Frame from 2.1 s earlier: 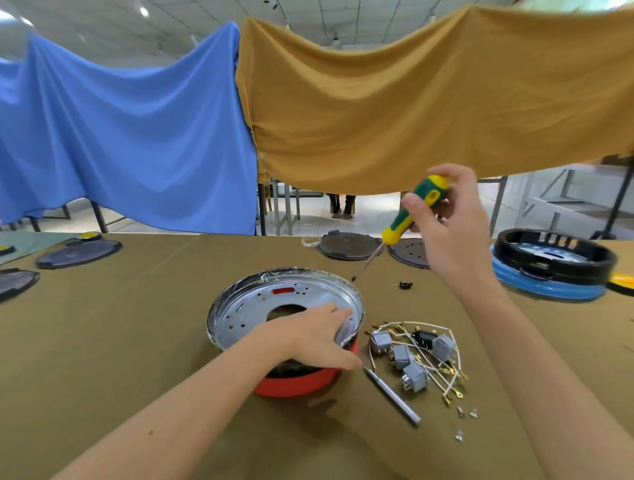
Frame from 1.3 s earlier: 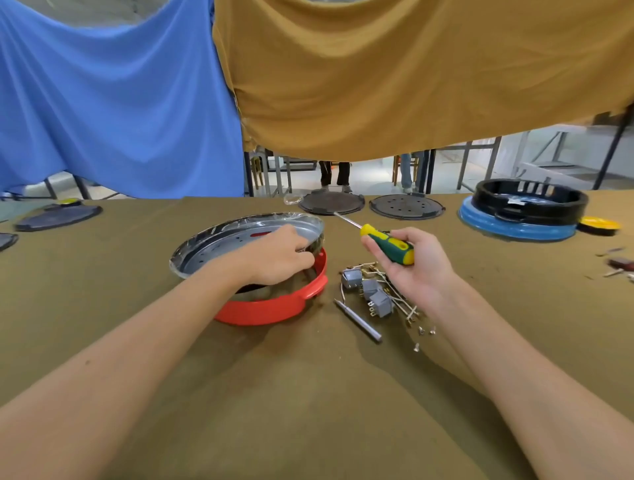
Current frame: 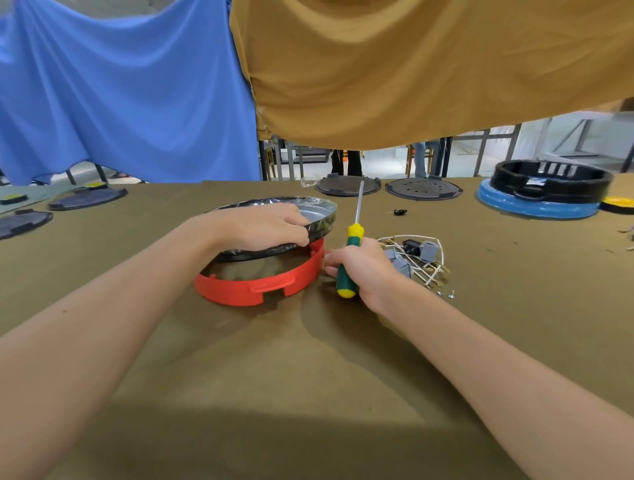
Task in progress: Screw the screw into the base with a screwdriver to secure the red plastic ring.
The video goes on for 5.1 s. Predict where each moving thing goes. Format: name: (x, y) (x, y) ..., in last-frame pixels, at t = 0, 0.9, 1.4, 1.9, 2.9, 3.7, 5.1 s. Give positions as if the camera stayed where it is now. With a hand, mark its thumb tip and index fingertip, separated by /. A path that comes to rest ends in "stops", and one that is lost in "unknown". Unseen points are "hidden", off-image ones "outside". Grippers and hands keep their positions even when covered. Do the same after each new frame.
green and yellow screwdriver: (354, 240) (356, 238) (355, 238) (356, 239) (355, 239) (355, 238) (355, 221)
round perforated metal base: (267, 226) (259, 229) (258, 229) (259, 231) (247, 237) stops
left hand: (309, 238)/(285, 242) (288, 250)/(271, 249) (286, 252)/(272, 250) (291, 257)/(278, 254) (300, 263)/(284, 262) (304, 266)/(287, 269) (303, 265)/(291, 260)
right hand: (326, 259)/(332, 253) (327, 264)/(336, 253) (323, 260)/(334, 251) (323, 250)/(329, 247) (321, 232)/(329, 242) (319, 233)/(328, 242) (327, 223)/(337, 239)

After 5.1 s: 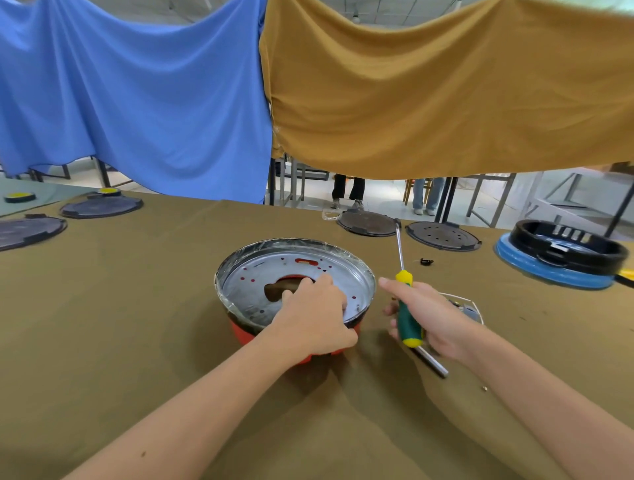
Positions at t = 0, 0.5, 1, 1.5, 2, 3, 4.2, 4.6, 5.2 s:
green and yellow screwdriver: (405, 284) (401, 232) (402, 227) (388, 235) (383, 236) (373, 235) (375, 236) (377, 234) (371, 236)
right hand: (377, 283)/(383, 298) (410, 234)/(411, 226) (410, 176)/(423, 175) (387, 185)/(397, 178) (378, 189)/(390, 181) (353, 192)/(368, 179) (357, 188)/(378, 190) (357, 199)/(383, 196) (365, 206)/(368, 201)

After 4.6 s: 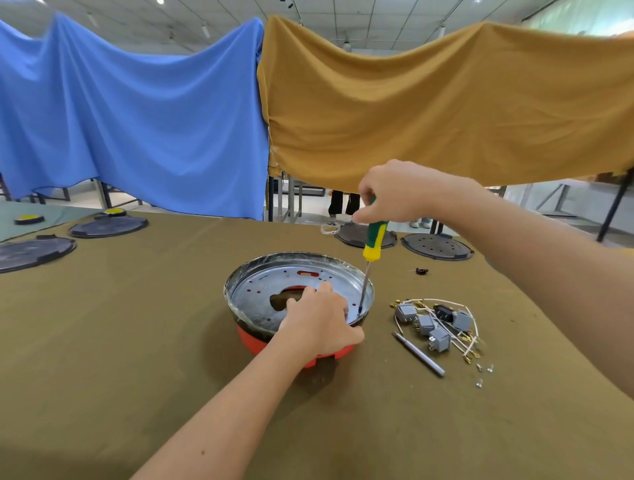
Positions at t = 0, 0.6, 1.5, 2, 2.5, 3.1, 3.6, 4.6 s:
green and yellow screwdriver: (373, 244) (368, 247) (367, 245) (370, 243) (373, 249) (375, 253) (380, 256) (390, 265)
red plastic ring: (313, 361) (313, 361) (313, 361) (313, 361) (313, 361) (256, 344) (256, 343) (260, 336)
left hand: (359, 327)/(342, 325) (360, 329)/(343, 322) (358, 330)/(340, 324) (359, 330)/(341, 323) (360, 329)/(341, 323) (347, 342)/(343, 317) (347, 342)/(345, 312) (353, 345)/(349, 309)
right hand: (354, 213)/(377, 210) (361, 219)/(364, 214) (362, 217)/(360, 212) (357, 215)/(365, 207) (350, 217)/(382, 209) (352, 220)/(378, 216) (363, 227)/(391, 227) (375, 242)/(397, 239)

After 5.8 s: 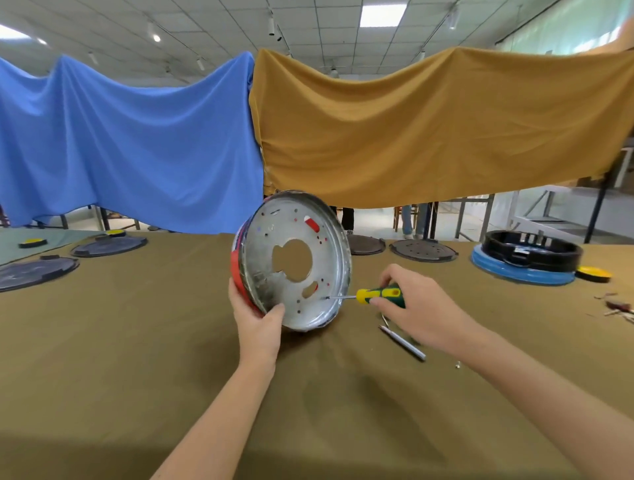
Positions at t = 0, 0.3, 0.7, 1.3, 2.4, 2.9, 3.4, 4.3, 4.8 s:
green and yellow screwdriver: (369, 295) (375, 312) (366, 322) (362, 326) (361, 320) (362, 324) (363, 326) (368, 327) (372, 320)
round perforated metal base: (294, 260) (302, 260) (309, 255) (308, 255) (302, 255) (301, 256) (315, 258) stops
red plastic ring: (237, 262) (249, 250) (258, 247) (254, 241) (246, 244) (245, 245) (264, 243) (267, 242) (265, 236)
left hand: (280, 306)/(242, 271) (280, 297)/(260, 267) (290, 289)/(255, 249) (276, 283)/(253, 251) (272, 282)/(246, 253) (272, 283)/(244, 254) (282, 284)/(258, 247) (286, 285)/(263, 249) (284, 282)/(256, 246)
right hand: (369, 298)/(382, 293) (382, 322)/(391, 312) (372, 328)/(379, 325) (364, 336)/(369, 329) (372, 338)/(373, 320) (368, 341)/(375, 324) (372, 327)/(381, 346) (375, 324)/(375, 341) (386, 313)/(381, 333)

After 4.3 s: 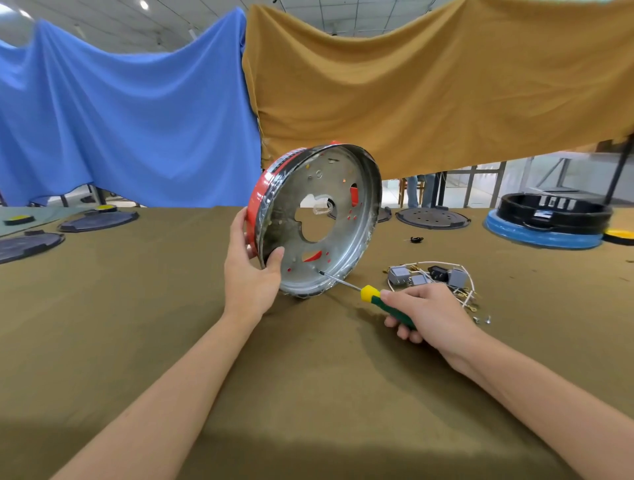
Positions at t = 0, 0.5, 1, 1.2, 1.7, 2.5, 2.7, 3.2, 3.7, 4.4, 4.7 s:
green and yellow screwdriver: (372, 295) (378, 286) (406, 226) (398, 245) (423, 256) (450, 235) (450, 234) (448, 231) (454, 231) stops
round perforated metal base: (317, 220) (317, 217) (293, 215) (312, 213) (336, 213) (324, 223) (324, 224) (321, 223) stops
red plastic ring: (257, 202) (254, 194) (284, 286) (352, 179) (381, 183) (382, 206) (382, 206) (383, 202) stops
left hand: (280, 250)/(251, 209) (277, 247)/(243, 207) (260, 251)/(249, 238) (272, 247)/(256, 234) (316, 270)/(291, 230) (269, 239)/(267, 227) (267, 241)/(267, 231) (259, 239)/(268, 232) (259, 239)/(266, 231) stops
right hand: (381, 291)/(381, 310) (394, 278)/(388, 301) (377, 241)/(387, 262) (345, 269)/(359, 258) (362, 272)/(382, 266) (394, 256)/(414, 257) (393, 251)/(407, 253) (399, 232)/(411, 242) (395, 234)/(412, 242) (390, 236)/(401, 234) (390, 237)/(401, 236)

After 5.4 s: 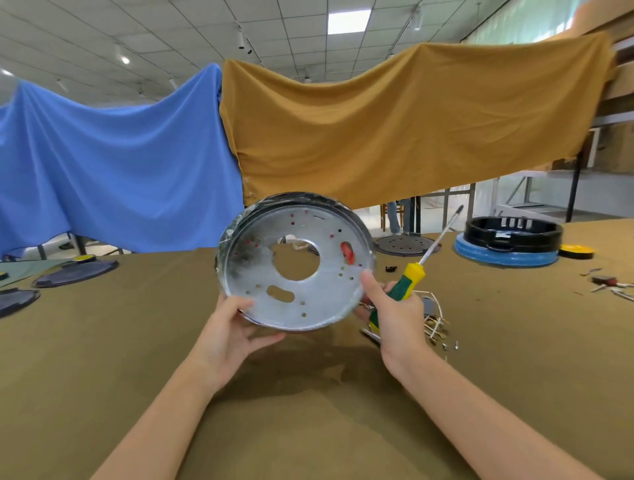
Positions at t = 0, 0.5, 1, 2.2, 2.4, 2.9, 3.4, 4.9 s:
green and yellow screwdriver: (412, 274) (425, 269) (430, 304) (321, 311) (314, 320) (319, 305) (359, 268) (313, 302)
round perforated metal base: (296, 260) (285, 275) (294, 274) (295, 324) (294, 324) (292, 327) (301, 307) (286, 317)
red plastic ring: (348, 252) (293, 334) (299, 337) (305, 393) (305, 395) (305, 399) (313, 389) (299, 381)
left hand: (256, 302)/(259, 284) (244, 301)/(251, 297) (250, 297)/(252, 288) (223, 288)/(243, 296) (228, 289)/(245, 299) (207, 294)/(220, 289) (245, 358)/(253, 365) (253, 367)/(249, 354)
right hand: (363, 275)/(375, 291) (415, 304)/(425, 305) (440, 344)/(447, 334) (338, 354)/(338, 352) (335, 360)/(335, 357) (332, 345)/(337, 344) (347, 309)/(354, 315) (313, 331)/(336, 331)

